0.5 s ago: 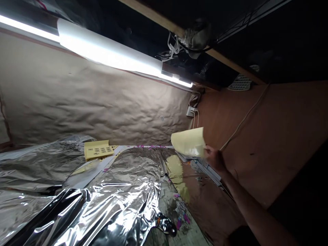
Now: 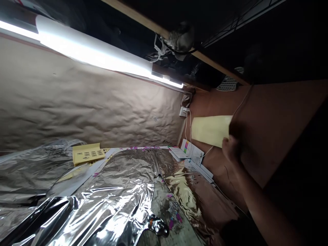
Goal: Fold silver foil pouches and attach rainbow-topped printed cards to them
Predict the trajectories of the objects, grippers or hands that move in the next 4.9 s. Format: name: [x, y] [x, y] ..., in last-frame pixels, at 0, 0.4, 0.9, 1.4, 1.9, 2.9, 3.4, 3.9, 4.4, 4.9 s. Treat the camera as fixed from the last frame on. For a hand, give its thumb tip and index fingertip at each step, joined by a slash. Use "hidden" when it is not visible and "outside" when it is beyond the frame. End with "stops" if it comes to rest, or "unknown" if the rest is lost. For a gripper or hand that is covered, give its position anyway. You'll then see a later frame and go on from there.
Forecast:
yellow paper sheet: [211, 130] [201, 140] stops
silver foil pouch: [197, 198] [197, 198] [200, 197] [205, 196] [206, 199] [194, 193] [182, 185] [170, 184] [125, 183] [98, 228]
right hand: [224, 139]/[222, 139] [215, 158]/[214, 153] [255, 238]/[257, 233] [242, 224]/[247, 219] [245, 221]/[240, 218] [201, 197]/[203, 208] [234, 212]/[237, 204] [178, 156]/[179, 153] [184, 151]/[186, 150] [137, 198]/[128, 185]

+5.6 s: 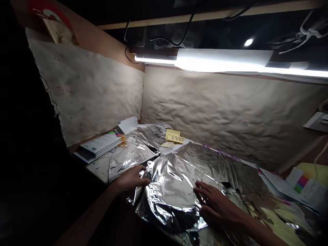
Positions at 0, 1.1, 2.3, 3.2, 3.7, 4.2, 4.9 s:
silver foil pouch: [173, 188] [201, 147] [189, 215] [205, 186] [203, 185] [203, 183] [183, 190]
left hand: [150, 182]/[146, 174] [183, 126]/[185, 123] [143, 198]/[150, 180] [191, 191]/[192, 172] [190, 195]/[191, 179] [189, 200]/[194, 182] [165, 154]/[170, 152]
right hand: [202, 206]/[194, 188] [214, 166]/[232, 140] unknown

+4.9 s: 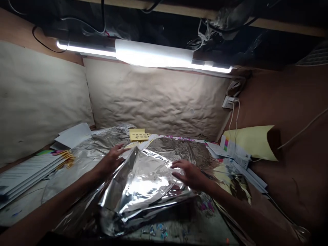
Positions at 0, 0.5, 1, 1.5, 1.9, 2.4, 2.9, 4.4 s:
silver foil pouch: [146, 188] [138, 193] [146, 209] [148, 208] [159, 205] [161, 188] [160, 201] [168, 189]
left hand: [125, 158]/[131, 154] [139, 222]/[149, 203] [145, 245]/outside [122, 227]/[133, 223] [136, 219]/[144, 216] [133, 200]/[134, 179] [129, 235]/[140, 211] [148, 184]/[149, 168]
right hand: [173, 176]/[170, 171] [163, 169]/[166, 168] [190, 203]/[190, 195] [174, 236]/[163, 229] [190, 223]/[181, 213] [184, 206]/[181, 185] [188, 242]/[179, 219] [182, 179]/[188, 189]

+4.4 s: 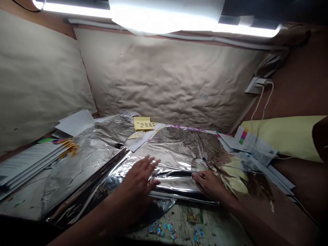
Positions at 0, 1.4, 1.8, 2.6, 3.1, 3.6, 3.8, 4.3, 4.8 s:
silver foil pouch: [177, 184] [161, 201] [166, 191] [166, 206] [170, 190] [168, 186] [173, 185] [168, 189] [171, 186]
left hand: [155, 179]/[155, 161] [131, 231]/[149, 218] [149, 213]/[152, 212] outside/[163, 223] [158, 196]/[157, 205] [157, 191]/[153, 165] [168, 193]/[166, 168] [169, 198]/[168, 174] [170, 198]/[170, 175]
right hand: [192, 174]/[198, 184] [175, 237]/[160, 224] [177, 210]/[177, 187] [192, 239]/[176, 225] [177, 199]/[177, 191] [178, 190]/[185, 169] [178, 191]/[184, 169] [168, 202]/[168, 176] [179, 193]/[178, 168]

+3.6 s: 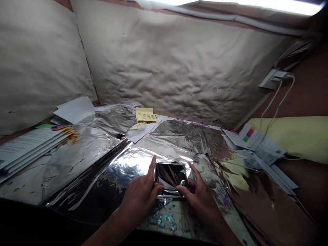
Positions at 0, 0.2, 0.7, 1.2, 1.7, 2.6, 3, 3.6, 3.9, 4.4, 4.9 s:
silver foil pouch: [171, 179] [176, 178] [169, 182] [174, 179] [170, 180] [170, 180] [170, 180] [170, 180] [170, 180] [169, 181] [212, 197]
rainbow-topped printed card sleeve: [262, 143] [262, 143] [262, 143] [262, 143] [262, 143] [192, 124] [164, 134] [162, 139] [157, 144] [148, 139] [163, 163]
left hand: [159, 184]/[155, 158] [170, 186]/[170, 162] [170, 191]/[171, 167] [171, 191]/[173, 168] [170, 161]/[174, 146] [163, 143]/[162, 131] [151, 137]/[154, 133] [155, 144]/[155, 124] [161, 161]/[167, 133] [151, 154]/[151, 125] [156, 184]/[167, 146]
right hand: [180, 184]/[188, 163] [181, 185]/[187, 163] [170, 195]/[170, 169] [182, 187]/[182, 162] [279, 137]/[283, 136] [206, 141]/[204, 146] [181, 132]/[182, 121] [171, 138]/[169, 139] [170, 143]/[165, 141] [174, 203]/[165, 180] [226, 210]/[219, 195]

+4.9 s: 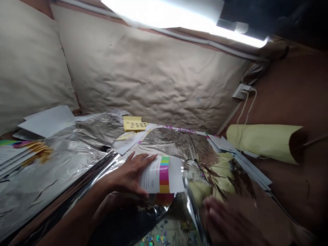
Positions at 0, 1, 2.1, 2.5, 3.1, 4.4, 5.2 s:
silver foil pouch: [202, 205] [178, 184] [177, 169] hidden hidden hidden hidden
rainbow-topped printed card sleeve: [153, 175] [152, 179] [152, 166] [149, 165] [149, 146] [153, 214] [152, 218]
left hand: [146, 200]/[156, 156] [149, 204]/[160, 159] [157, 187]/[162, 153] [157, 180]/[161, 149] [161, 168]/[139, 136] [148, 173]/[152, 171] [146, 197]/[160, 173]
right hand: [216, 217]/[208, 202] [196, 171]/[186, 172] [172, 164]/[170, 159] [171, 155]/[160, 158] [165, 154]/[179, 132] [163, 173]/[163, 173] [156, 190]/[156, 184]

